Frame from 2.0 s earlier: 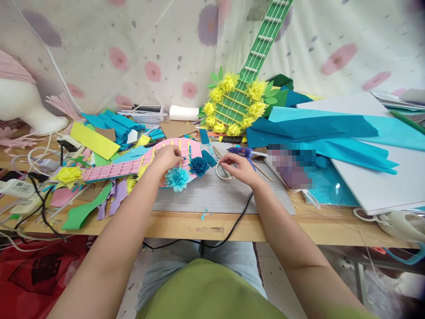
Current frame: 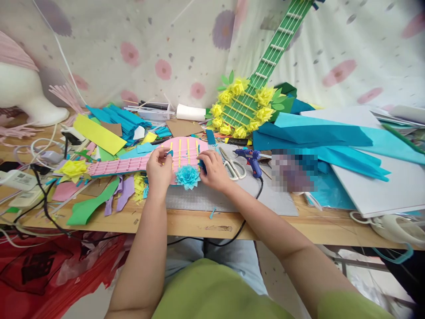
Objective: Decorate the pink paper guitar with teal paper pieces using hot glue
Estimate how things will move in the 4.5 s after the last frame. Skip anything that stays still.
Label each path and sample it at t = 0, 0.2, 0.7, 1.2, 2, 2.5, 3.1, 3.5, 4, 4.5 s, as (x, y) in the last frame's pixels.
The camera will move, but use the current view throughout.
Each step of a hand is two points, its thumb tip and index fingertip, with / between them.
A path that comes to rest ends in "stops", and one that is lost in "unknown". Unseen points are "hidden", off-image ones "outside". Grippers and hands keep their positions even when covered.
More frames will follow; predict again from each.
blue hot glue gun: (252, 158) (252, 158) (252, 158) (252, 158) (253, 157) (249, 156) (249, 156) (250, 157) (248, 156) (265, 160)
small teal paper piece: (171, 153) (170, 154) (169, 156) (171, 155) (190, 154) (190, 153) (194, 150) (223, 157) (227, 165) (226, 168)
left hand: (170, 155)/(170, 150) (169, 156)/(169, 151) (167, 160)/(169, 156) (173, 156)/(170, 150) (193, 157)/(185, 150) (193, 156)/(189, 150) (196, 151)/(189, 151) (228, 160)/(223, 153) (234, 169)/(231, 168) (232, 167)/(230, 168)
right hand: (204, 171)/(196, 160) (203, 170)/(197, 155) (203, 167)/(198, 153) (203, 166)/(200, 153) (261, 164)/(261, 165) (244, 161)/(247, 161) (244, 162)/(247, 162) (249, 168)/(258, 165) (243, 161)/(245, 162) (258, 165)/(257, 171)

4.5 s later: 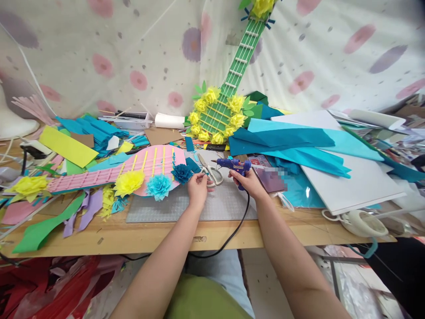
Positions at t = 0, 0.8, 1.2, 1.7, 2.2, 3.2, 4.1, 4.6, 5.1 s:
blue hot glue gun: (237, 166) (233, 173) (233, 172) (236, 168) (225, 158) (225, 162) stops
small teal paper piece: (201, 175) (203, 172) (205, 171) (204, 171) (202, 164) (194, 166) (200, 167) (209, 165) (201, 173)
left hand: (207, 175)/(205, 175) (205, 174)/(205, 175) (205, 175)/(205, 175) (211, 175)/(209, 177) (205, 164)/(202, 165) (191, 171)/(204, 151) (183, 156)/(189, 147) (191, 186)/(195, 181) (186, 172)/(189, 175)
right hand: (230, 171)/(231, 177) (227, 180)/(235, 185) (227, 179)/(233, 183) (230, 172)/(234, 180) (219, 162)/(224, 164) (198, 170)/(194, 163) (201, 167)/(203, 166) (211, 164)/(214, 164) (200, 173)/(205, 172)

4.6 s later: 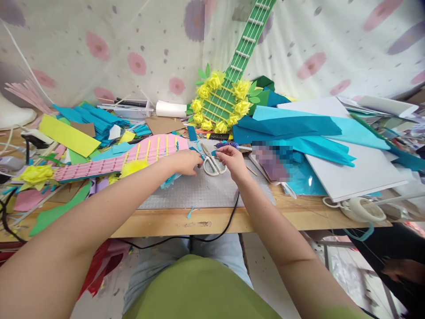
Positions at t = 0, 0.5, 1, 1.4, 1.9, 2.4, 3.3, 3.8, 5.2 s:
small teal paper piece: (214, 153) (206, 162) (207, 161) (207, 159) (206, 160) (208, 159) (210, 161) (199, 169) (195, 170)
left hand: (196, 174)/(199, 170) (190, 161)/(193, 163) (190, 166)/(192, 157) (183, 172)/(194, 160) (182, 169)/(199, 161) (186, 161)/(196, 159) (189, 167)/(189, 169) (189, 163)/(188, 163) (182, 170)/(187, 161)
right hand: (215, 152)/(219, 152) (204, 162)/(209, 160) (205, 161)/(211, 158) (207, 162)/(213, 158) (207, 161)/(212, 157) (209, 161)/(214, 156) (212, 165)/(211, 161) (200, 170)/(201, 169) (198, 174)/(196, 176)

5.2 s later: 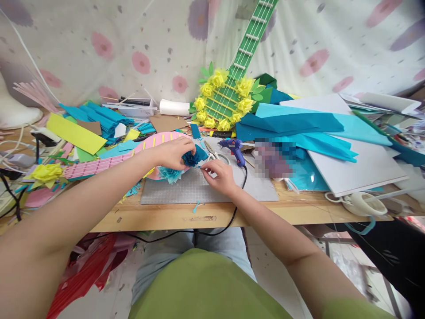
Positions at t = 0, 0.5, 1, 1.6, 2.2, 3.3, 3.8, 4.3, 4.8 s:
small teal paper piece: (200, 166) (207, 160) (207, 159) (213, 159) (209, 161) (194, 161) hidden hidden hidden
left hand: (187, 166)/(192, 157) (190, 165)/(202, 160) (191, 161)/(199, 163) (190, 162)/(190, 170) (191, 163)/(196, 164) (191, 156)/(196, 159) (191, 156)/(196, 158) (190, 162)/(197, 158) (189, 160)/(199, 153)
right hand: (203, 169)/(201, 171) (212, 164)/(210, 165) (212, 164)/(210, 164) (218, 163)/(216, 163) (214, 164)/(211, 164) (196, 163)/(193, 163) (194, 162)/(193, 162) (194, 161)/(193, 159) (194, 161)/(197, 155)

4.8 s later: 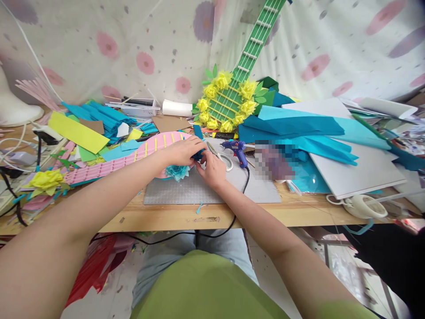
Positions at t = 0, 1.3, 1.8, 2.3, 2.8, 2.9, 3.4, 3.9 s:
pink paper guitar with flowers: (146, 149) (154, 159) (161, 156) (152, 145) (151, 145) (150, 145) (155, 155) (145, 152)
left hand: (193, 160)/(203, 154) (178, 133)/(180, 135) (185, 136)/(178, 132) (190, 157)/(186, 147) (194, 155)/(185, 147) (191, 157)/(185, 147) (179, 150)/(173, 141) (122, 164)/(121, 148)
right hand: (198, 162)/(200, 156) (211, 151)/(214, 148) (211, 153)/(211, 150) (196, 152)/(202, 146) (193, 150)/(199, 141) (192, 150)/(196, 143) (203, 145)/(207, 143) (211, 153)/(210, 154)

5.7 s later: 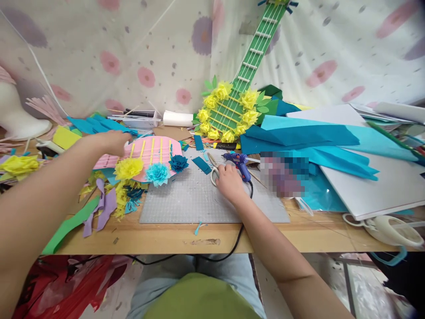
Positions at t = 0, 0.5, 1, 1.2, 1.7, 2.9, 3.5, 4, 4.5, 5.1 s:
white-handled scissors: (216, 169) (220, 172) (221, 176) (223, 177) (221, 173) (226, 170) (223, 175) (224, 181) (226, 186) (224, 193)
teal paper rectangle: (202, 165) (205, 166) (210, 157) (212, 153) (200, 161) (212, 172) (210, 174) (211, 173) (200, 160) (206, 164)
left hand: (124, 157)/(133, 145) (204, 167)/(206, 158) unknown
right hand: (220, 177)/(220, 171) (223, 179)/(226, 172) (220, 180)/(229, 174) (219, 178)/(229, 173) (219, 173)/(222, 170) (215, 166)/(222, 163) (210, 171)/(220, 167) unknown

